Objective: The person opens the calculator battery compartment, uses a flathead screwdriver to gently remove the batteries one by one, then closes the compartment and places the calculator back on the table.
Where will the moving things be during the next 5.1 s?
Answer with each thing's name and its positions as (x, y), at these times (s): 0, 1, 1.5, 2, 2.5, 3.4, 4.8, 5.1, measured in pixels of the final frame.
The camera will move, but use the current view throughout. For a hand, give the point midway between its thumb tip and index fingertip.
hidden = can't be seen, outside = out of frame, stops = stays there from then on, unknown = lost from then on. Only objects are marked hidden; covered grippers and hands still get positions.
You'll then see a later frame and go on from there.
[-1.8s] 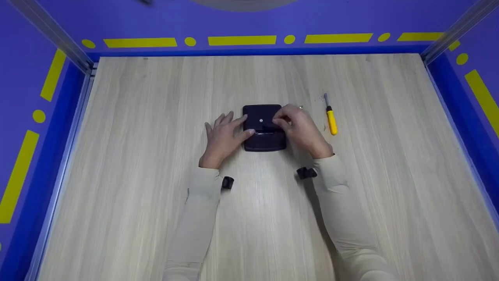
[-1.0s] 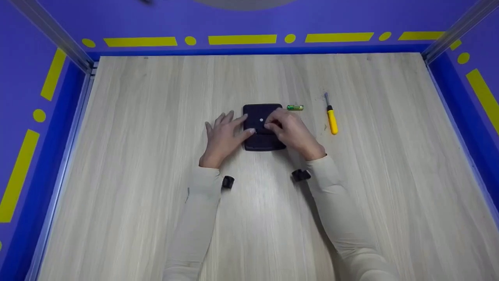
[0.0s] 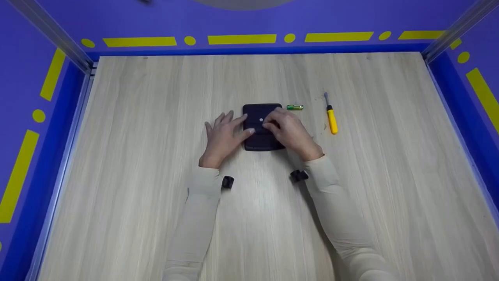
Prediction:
right hand: (267, 129) (267, 127) (269, 126) (269, 126) (275, 122) (286, 121) (290, 119) (290, 120)

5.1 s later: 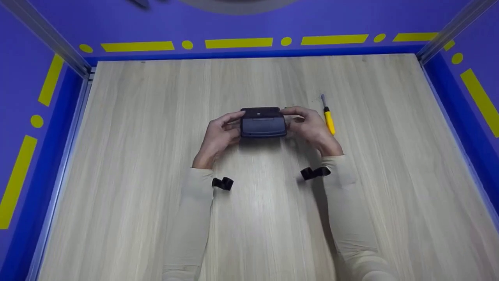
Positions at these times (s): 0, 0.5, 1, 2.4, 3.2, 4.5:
black desktop calculator: (263, 123) (264, 119) (262, 111) (259, 117) (257, 121) (256, 121)
left hand: (247, 125) (246, 120) (244, 115) (239, 112) (239, 119) (239, 123)
right hand: (288, 122) (288, 118) (287, 115) (283, 109) (281, 113) (279, 117)

